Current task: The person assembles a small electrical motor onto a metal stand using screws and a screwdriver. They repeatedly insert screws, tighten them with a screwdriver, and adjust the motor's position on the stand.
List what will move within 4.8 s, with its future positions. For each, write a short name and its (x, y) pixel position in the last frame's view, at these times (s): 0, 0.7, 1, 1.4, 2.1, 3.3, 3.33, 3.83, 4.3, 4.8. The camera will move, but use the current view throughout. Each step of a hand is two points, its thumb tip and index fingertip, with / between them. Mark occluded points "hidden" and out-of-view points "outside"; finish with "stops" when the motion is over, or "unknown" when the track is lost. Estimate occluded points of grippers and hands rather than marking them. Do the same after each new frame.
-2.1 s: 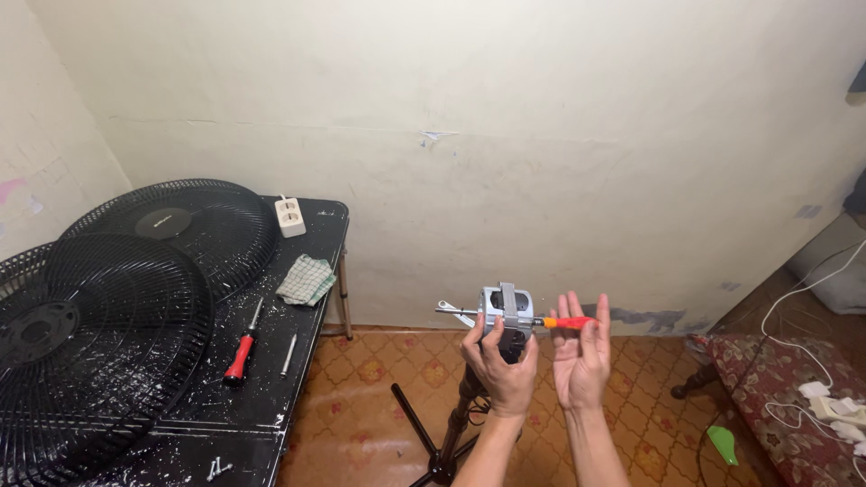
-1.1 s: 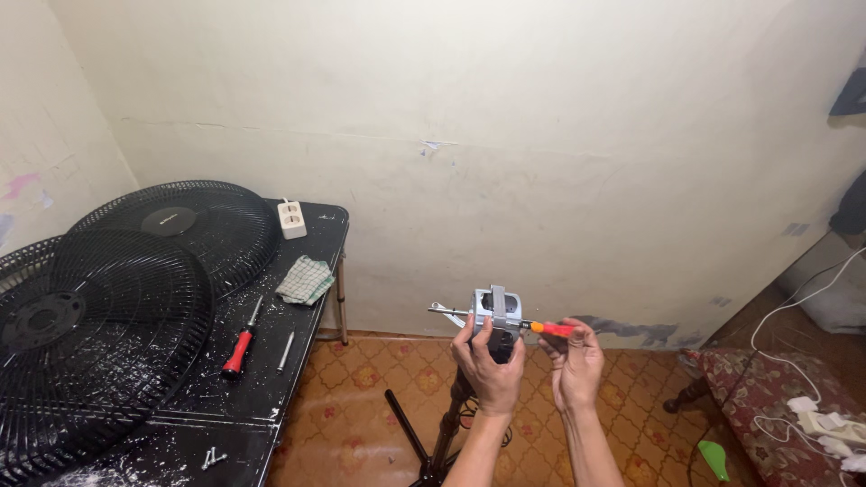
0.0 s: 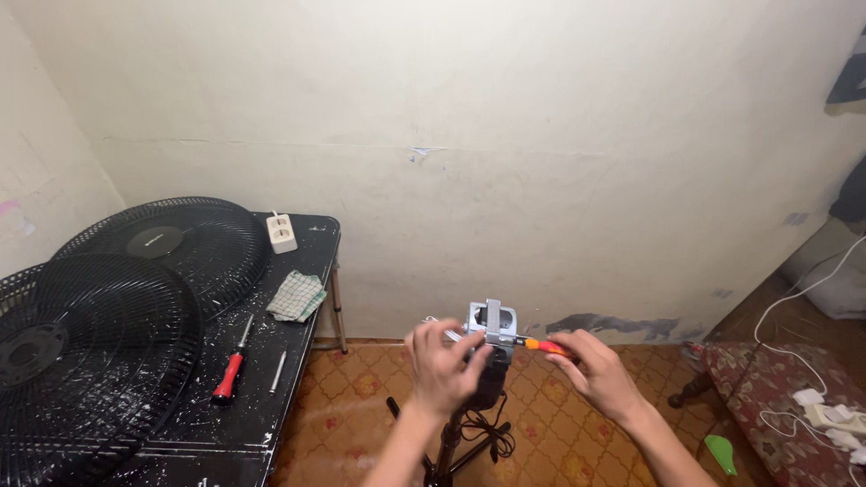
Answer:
small orange and red screwdriver: (541, 345) (539, 344) (535, 345) (535, 348) (530, 350) (530, 352) (530, 352) (526, 355) (524, 355) (553, 355)
silver fan motor: (492, 323) (492, 326) (491, 331) (490, 331) (489, 333) (491, 338) stops
left hand: (491, 349)/(480, 331) (484, 343)/(489, 294) (482, 350)/(489, 301) (482, 351)/(490, 304) (481, 354)/(488, 307) (483, 352)/(485, 303) (483, 352)/(484, 303) (483, 355)/(486, 306) (484, 351)/(490, 304) (485, 370)/(478, 351)
right hand: (552, 358)/(554, 338) (547, 355)/(547, 336) (543, 353)/(542, 338) (540, 353)/(539, 344) (525, 360)/(548, 354) (532, 370)/(528, 344) (532, 369)/(528, 344) (541, 363)/(525, 345) (532, 365)/(525, 348) (552, 364)/(553, 351)

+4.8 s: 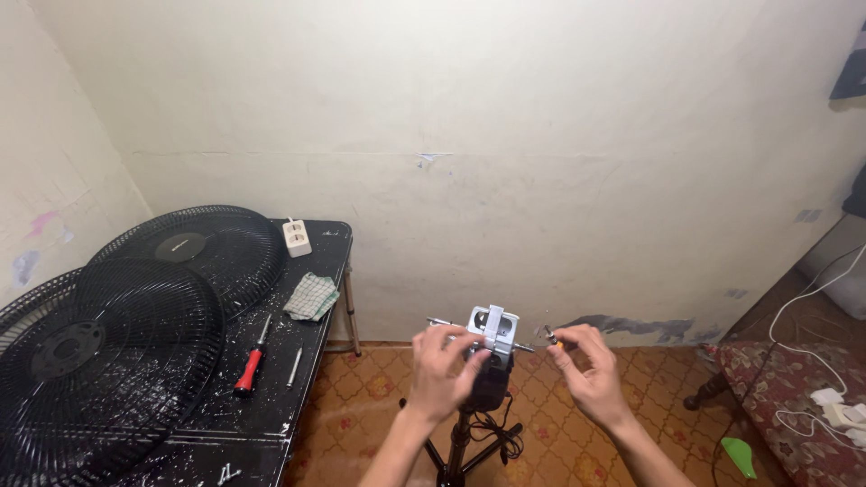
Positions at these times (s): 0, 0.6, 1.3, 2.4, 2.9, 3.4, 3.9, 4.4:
small orange and red screwdriver: (555, 341) (467, 383) (268, 369) stops
small silver screw: (231, 476) (231, 476) (231, 476) (231, 476) (231, 476) (224, 474) (218, 480) (206, 470)
left hand: (490, 355)/(483, 338) (469, 405)/(462, 381) (268, 384)/(257, 376) (243, 404)/(237, 407) outside/(216, 461) (230, 479)/(222, 464) (227, 483)/(212, 466) (208, 473)/(204, 454)
right hand: (554, 350)/(555, 337) (509, 367)/(519, 341) (489, 366)/(498, 323) (491, 363)/(500, 322) (492, 361)/(505, 323) (493, 358)/(509, 320) (492, 361)/(507, 313) (517, 366)/(536, 313)

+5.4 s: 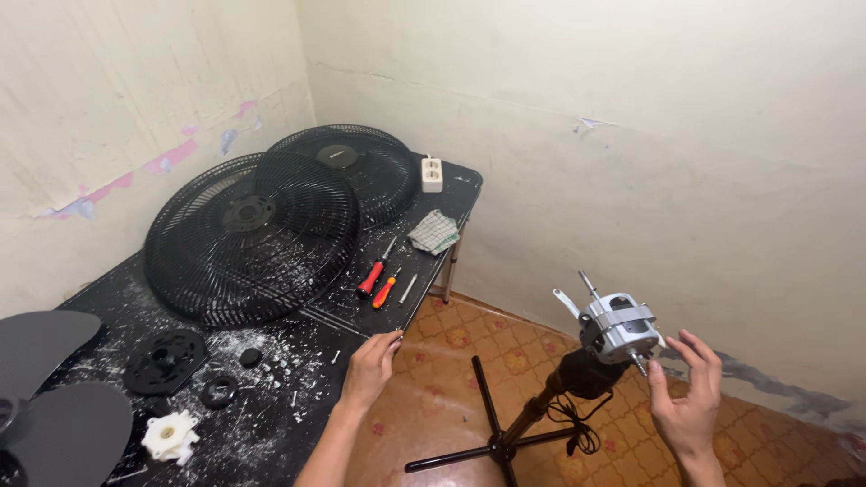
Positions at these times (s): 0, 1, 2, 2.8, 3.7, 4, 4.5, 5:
silver fan motor: (621, 326) (621, 326) (610, 329) (598, 283) (589, 287) stops
black metal fan stand: (539, 405) (539, 405) (543, 408) (556, 381) (558, 393) stops
small silver screw: (398, 340) (567, 368) (671, 358) (673, 361) (628, 333) (629, 338) (626, 361) (612, 357)
left hand: (395, 344)/(399, 332) (550, 373)/(556, 363) (626, 394)/(578, 349) (590, 356)/(592, 323) (566, 332)/(531, 272) (594, 330)/(583, 291) (625, 366)/(632, 353) (598, 345)/(612, 321)
right hand: (653, 364)/(670, 341) (639, 394)/(640, 371) (675, 360)/(658, 356) (676, 363)/(665, 351) (631, 340)/(621, 334) (634, 345)/(631, 333) (630, 372)/(633, 356) (622, 365)/(619, 356)

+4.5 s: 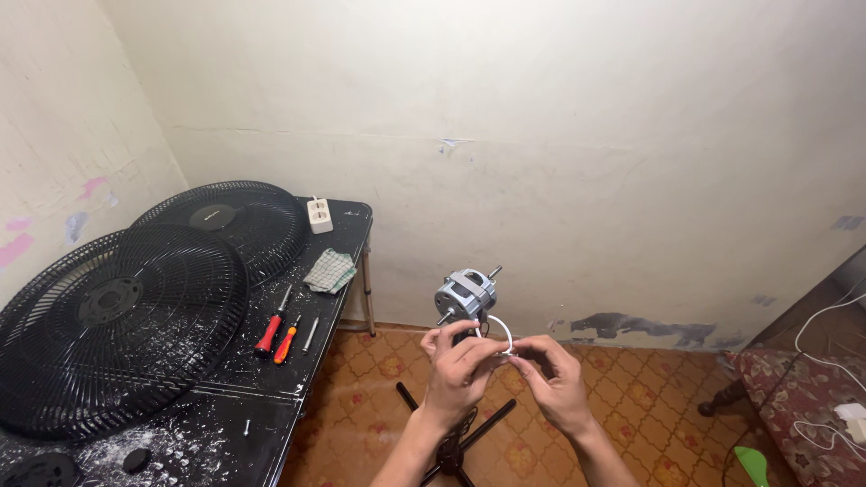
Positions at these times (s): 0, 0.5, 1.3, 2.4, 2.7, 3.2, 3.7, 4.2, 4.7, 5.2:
small silver screw: (507, 353) (500, 352) (489, 322) (481, 331) (493, 332) hidden hidden hidden hidden hidden
left hand: (505, 359)/(506, 346) (469, 350)/(483, 321) (430, 300)/(488, 276) (456, 306)/(492, 298) (451, 299)/(491, 299) (310, 303)/(360, 295) (262, 340)/(316, 323) (266, 351)/(309, 333) (281, 354)/(331, 339) (325, 344)/(358, 338)
right hand: (517, 361)/(516, 346) (510, 357)/(506, 349) (498, 332)/(500, 320) (491, 347)/(491, 333) (499, 337)/(502, 325) (470, 332)/(469, 325) (475, 335)/(473, 328) (476, 340)/(477, 335) (476, 343)/(480, 339) (478, 350)/(480, 344)

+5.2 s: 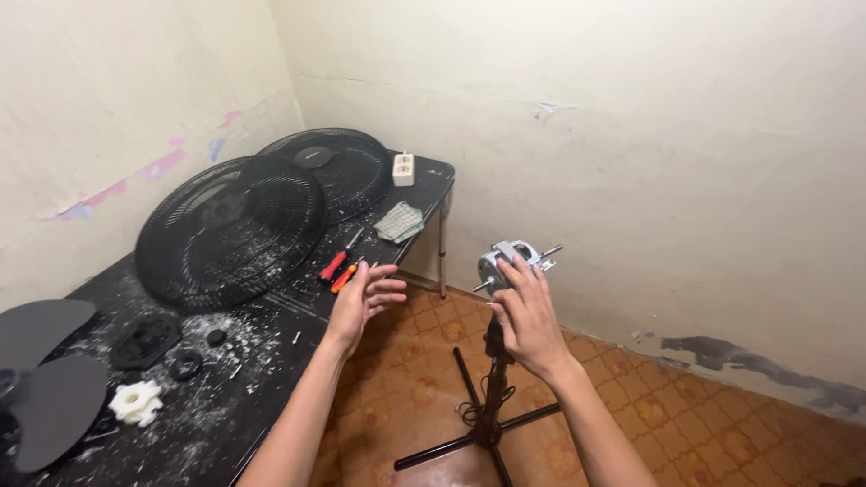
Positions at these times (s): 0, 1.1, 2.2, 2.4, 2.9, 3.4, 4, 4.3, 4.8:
small orange and red screwdriver: (345, 277) (345, 277) (345, 277) (349, 259) (418, 251) (486, 299) (520, 318) (551, 318) (553, 288)
small silver screw: hidden (494, 310) (487, 300) (486, 301) (493, 304) (502, 318) (510, 323) (514, 326) hidden
left hand: (361, 265)/(394, 270) (481, 321)/(479, 307) (345, 276)/(333, 273) (346, 267)/(337, 265) (417, 265)/(424, 263) (477, 309)/(493, 311) (505, 334)/(513, 333) (508, 331)/(517, 329) (502, 294)/(509, 283)
right hand: (494, 305)/(497, 300) (506, 313)/(503, 311) (499, 303)/(494, 297) (494, 305)/(489, 298) (502, 312)/(499, 304) (509, 317)/(503, 309) (523, 323)/(511, 314) (562, 304)/(540, 314) (558, 275)/(543, 288)

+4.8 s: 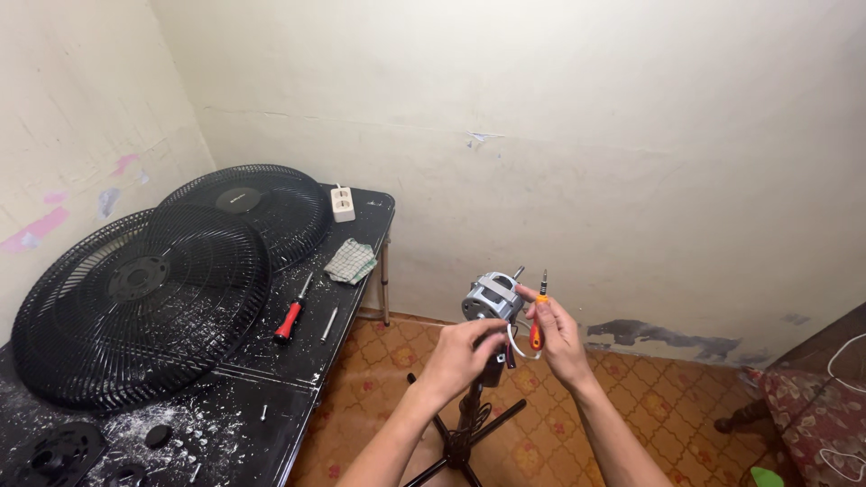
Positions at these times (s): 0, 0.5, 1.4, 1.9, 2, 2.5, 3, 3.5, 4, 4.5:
small orange and red screwdriver: (539, 317) (537, 318) (534, 322) (541, 324) (543, 323) (561, 324) (554, 342) (544, 327) (541, 323) (559, 338)
left hand: (501, 336)/(504, 323) (495, 322)/(508, 308) (503, 319)/(507, 286) (511, 318)/(513, 284) (515, 318)/(520, 289) (527, 294)/(521, 287) (526, 289)/(520, 283) (526, 290)/(521, 286) (529, 289)/(523, 284) (524, 298)/(523, 287)
right hand: (545, 305)/(531, 319) (541, 305)/(528, 321) (537, 309)/(518, 316) (547, 308)/(532, 324) (548, 309)/(530, 323) (559, 318)/(551, 331) (549, 339)/(552, 319) (544, 333)/(545, 313) (541, 334)/(543, 312) (554, 336)/(562, 322)

